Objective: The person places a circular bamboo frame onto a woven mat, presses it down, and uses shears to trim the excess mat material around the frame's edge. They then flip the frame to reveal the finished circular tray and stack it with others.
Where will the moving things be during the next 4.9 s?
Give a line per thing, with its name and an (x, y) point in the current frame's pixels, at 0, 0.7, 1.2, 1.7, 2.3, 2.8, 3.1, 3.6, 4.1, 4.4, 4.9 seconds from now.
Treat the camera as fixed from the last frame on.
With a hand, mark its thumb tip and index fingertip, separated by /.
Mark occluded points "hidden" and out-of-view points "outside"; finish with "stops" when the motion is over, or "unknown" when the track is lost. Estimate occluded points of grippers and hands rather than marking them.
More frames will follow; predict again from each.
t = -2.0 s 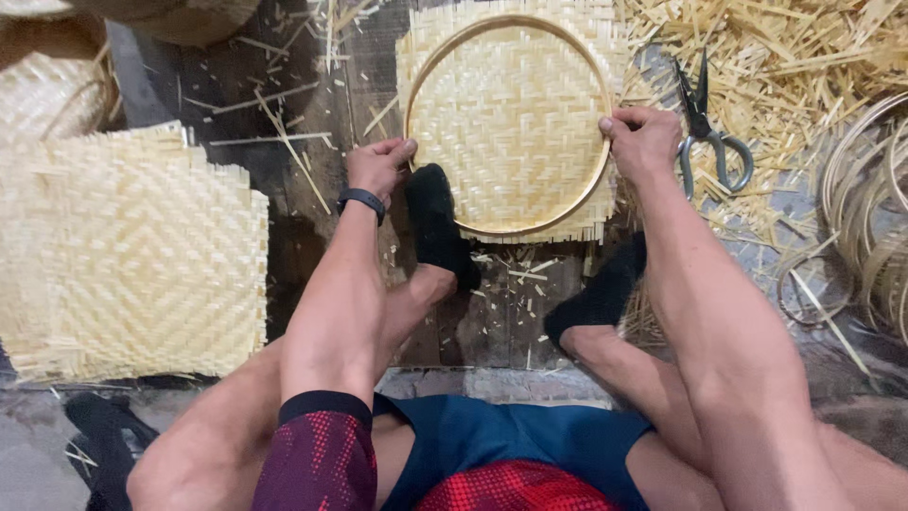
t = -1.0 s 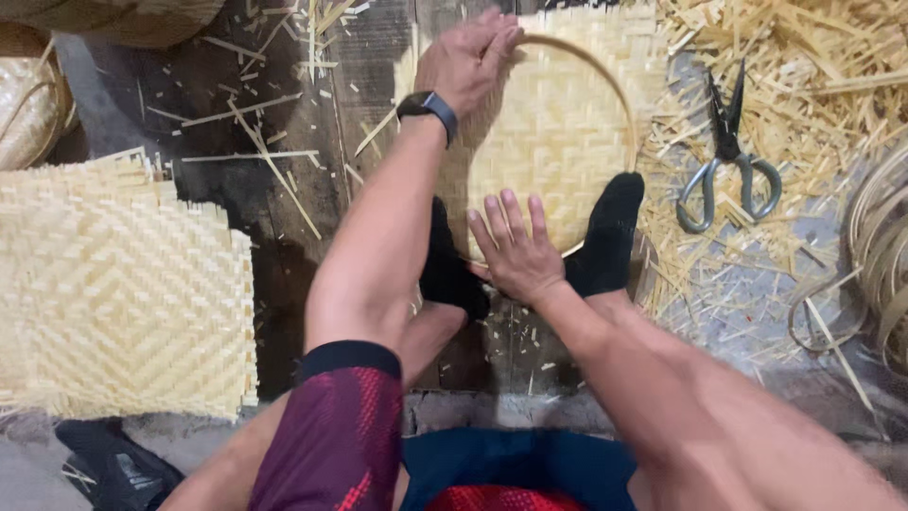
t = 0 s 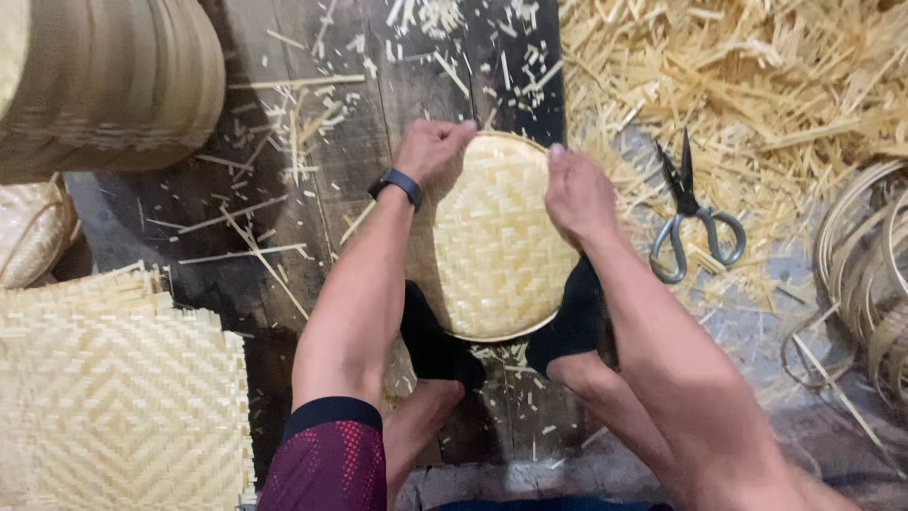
bamboo hoop: (492, 236) (501, 254) (502, 253) (496, 264) (528, 329) (505, 245) (528, 241) (519, 258) (524, 253) (528, 270) (512, 262)
woven bamboo mat: (495, 236) (503, 252) (499, 255) (496, 259) (528, 326) (504, 240) (531, 207) (520, 255) (524, 252) (532, 267) (517, 263)
round wooden mold: hidden hidden hidden hidden hidden hidden (519, 239) (515, 251) (519, 247) (522, 260) (508, 254)
metal shears: (691, 213) (691, 213) (691, 213) (691, 213) (691, 213) (691, 213) (691, 213) (691, 213) (691, 213) (705, 210) (693, 231)
left hand: (473, 130)/(457, 148) (469, 123)/(464, 133) (411, 170)/(409, 193) (405, 184)/(403, 201) (378, 248)/(367, 241) (382, 219)/(403, 204) (337, 226)/(375, 204) (439, 249)/(428, 239) (446, 241)/(419, 231) (540, 246)/(446, 232) (570, 267)/(531, 199)
right hand: (557, 146)/(558, 179) (517, 129)/(520, 134) (501, 176)/(504, 165) (465, 358)/(447, 326) (754, 301)/(784, 267) (621, 181)/(592, 199) (740, 198)/(664, 171) (592, 241)/(609, 218) (590, 234)/(613, 222) (678, 248)/(719, 221) (683, 269)/(687, 265)

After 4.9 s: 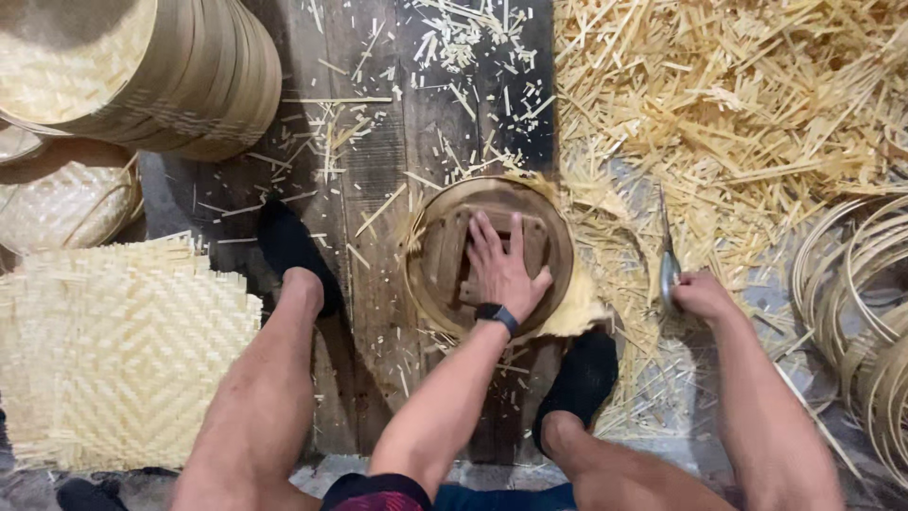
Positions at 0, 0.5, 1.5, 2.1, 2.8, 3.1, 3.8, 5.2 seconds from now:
metal shears: (668, 258) (589, 253) (583, 229) (576, 218) (595, 220) (573, 207) (589, 223) (596, 244)
left hand: (546, 274)/(510, 211) (539, 270)/(515, 213) (522, 296)/(530, 236) (547, 285)/(506, 234) (522, 325)/(517, 257) (514, 326)/(518, 258) (531, 286)/(494, 219) (537, 272)/(484, 232)
right hand: (661, 293)/(667, 292) (593, 268)/(625, 253) (593, 237)/(610, 236) (583, 239)/(614, 222) (606, 231)/(632, 233) (597, 215)/(612, 207) (606, 235)/(623, 231) (604, 245)/(623, 242)

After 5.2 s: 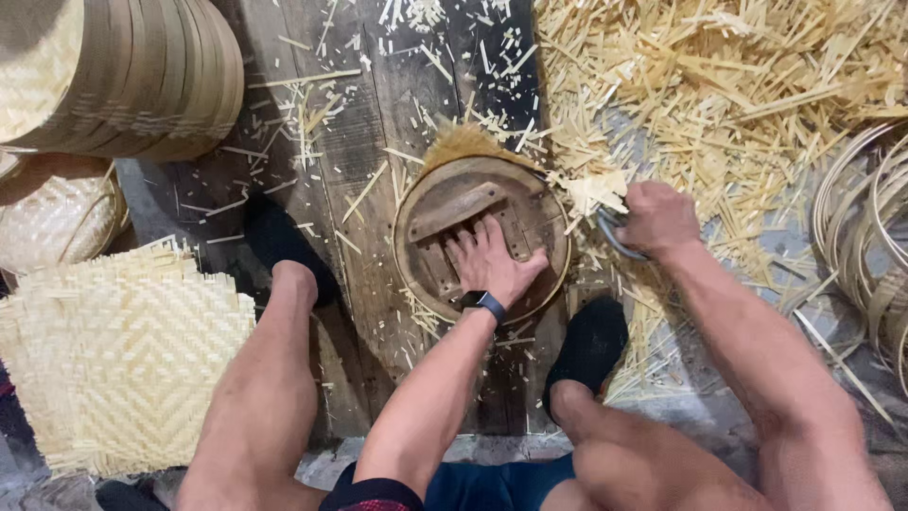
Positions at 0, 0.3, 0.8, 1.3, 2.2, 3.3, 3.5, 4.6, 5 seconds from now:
bamboo hoop: (482, 240) (484, 242) (483, 248) (486, 249) (492, 251) (494, 257) (493, 255) (509, 236) (505, 231)
round wooden mold: (482, 241) (484, 242) (482, 247) (486, 250) (491, 251) (495, 262) (494, 259) (510, 234) (506, 228)
metal shears: (603, 220) (579, 207) (574, 205) (577, 198) (550, 177) (744, 175) stops
left hand: (541, 255)/(482, 216) (545, 259)/(489, 216) (536, 286)/(500, 224) (518, 309)/(508, 235) (479, 321)/(518, 261) (521, 171)/(510, 168) (520, 169)/(506, 164) (473, 314)/(467, 311) (471, 313)/(461, 306)
right hand: (615, 218)/(635, 213) (605, 196)/(612, 189) (600, 198)/(617, 193) (602, 201)/(616, 190) (604, 182)/(601, 182) (570, 242)/(575, 242) (569, 241)/(576, 242) (580, 280)/(584, 278) (575, 277)/(580, 272)

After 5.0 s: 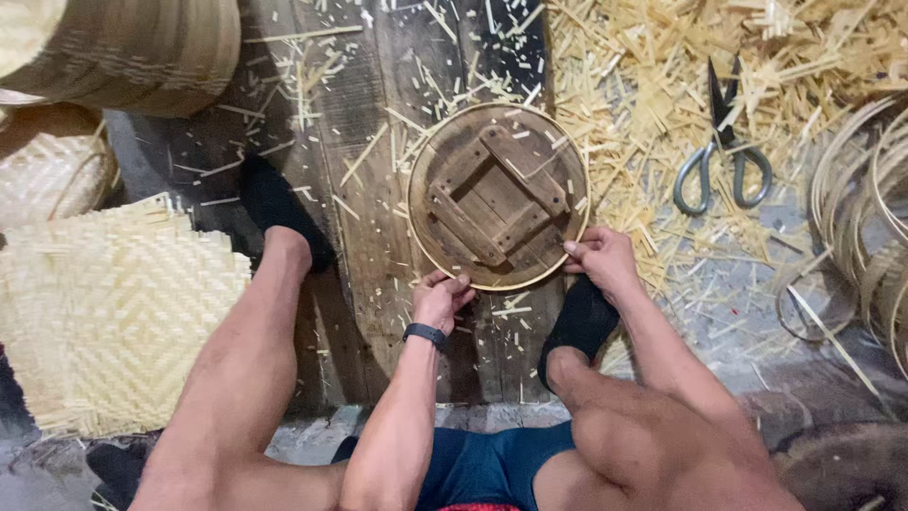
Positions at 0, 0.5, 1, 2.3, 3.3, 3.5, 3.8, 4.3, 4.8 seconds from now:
bamboo hoop: (498, 196) (506, 166) (424, 169) (476, 167) outside outside outside outside outside
woven bamboo mat: hidden (499, 161) (428, 173) (477, 172) outside outside outside outside outside
round wooden mold: (498, 196) (521, 173) (630, 260) hidden (472, 202) stops
woven bamboo mat: (145, 324) (145, 324) (145, 324) (145, 324) (145, 324) (145, 324) (145, 324) (146, 337) outside
left hand: (460, 278)/(450, 272) (467, 241)/(444, 210) (291, 155)/(326, 157) (514, 281)/(530, 241) (54, 72)/(45, 37) (57, 73)/(40, 20) (54, 75)/(48, 26) (257, 323)/(194, 302) (52, 413)/(51, 381)
right hand: (565, 243)/(571, 239) (528, 186)/(520, 163) (694, 247)/(652, 210) (642, 241)/(663, 220) (591, 283)/(590, 273) (588, 281)/(588, 272) (589, 279)/(590, 272) (587, 281)/(585, 275) (591, 274)/(591, 263)

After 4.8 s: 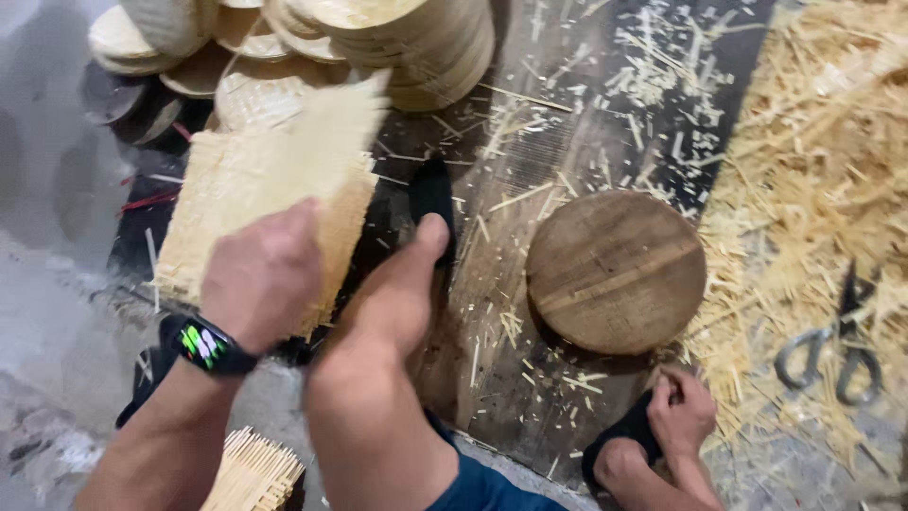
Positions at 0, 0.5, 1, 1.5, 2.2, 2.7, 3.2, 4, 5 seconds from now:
woven bamboo mat: (305, 177) (629, 284) (613, 282) (646, 287) (604, 279) (615, 274) stops
bamboo hoop: hidden hidden hidden hidden hidden hidden outside outside (665, 202)
left hand: (303, 235)/(312, 216) (591, 347)/(596, 345) (517, 267)/(509, 260) (607, 341)/(610, 335) (520, 267)/(510, 256) (558, 263)/(525, 221) (586, 242)/(551, 195) (525, 247)/(532, 206) (511, 192)/(551, 207)
right hand: (665, 380)/(668, 371) (690, 330)/(693, 326) (681, 326)/(713, 319) (598, 335)/(613, 300) (582, 319)/(601, 277) outside outside outside (861, 230)/(818, 202)

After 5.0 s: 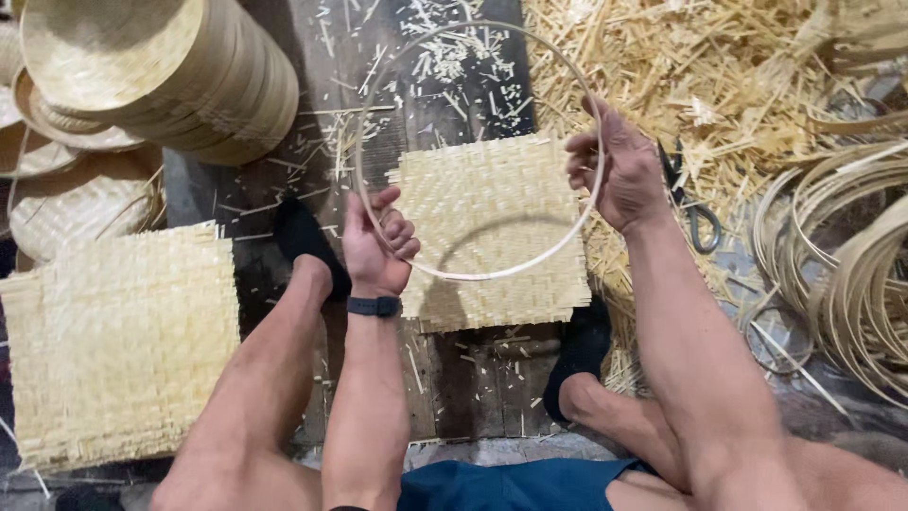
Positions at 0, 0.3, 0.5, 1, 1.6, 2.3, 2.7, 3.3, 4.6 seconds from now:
woven bamboo mat: (490, 234) (490, 234) (490, 234) (490, 234) (490, 234) (490, 234) (490, 234) (490, 234) (481, 214)
bamboo hoop: (480, 150) (485, 178) (460, 133) (479, 167) (485, 205) (481, 224) (480, 225) (482, 228) (480, 220)
left hand: (350, 196)/(392, 194) (366, 196)/(374, 204) (343, 188)/(361, 199) (359, 188)/(378, 201) (374, 215)/(390, 224) (410, 252)/(399, 246) (412, 252)/(402, 249) (411, 253)/(403, 251) (471, 150)/(473, 153)
right hand: (617, 114)/(586, 105) (605, 137)/(576, 139) (591, 167)/(551, 188) (620, 171)/(565, 181) (589, 187)/(578, 191) (555, 214)/(559, 207) (553, 215)/(558, 209) (560, 218)/(567, 214) (453, 295)/(445, 260)

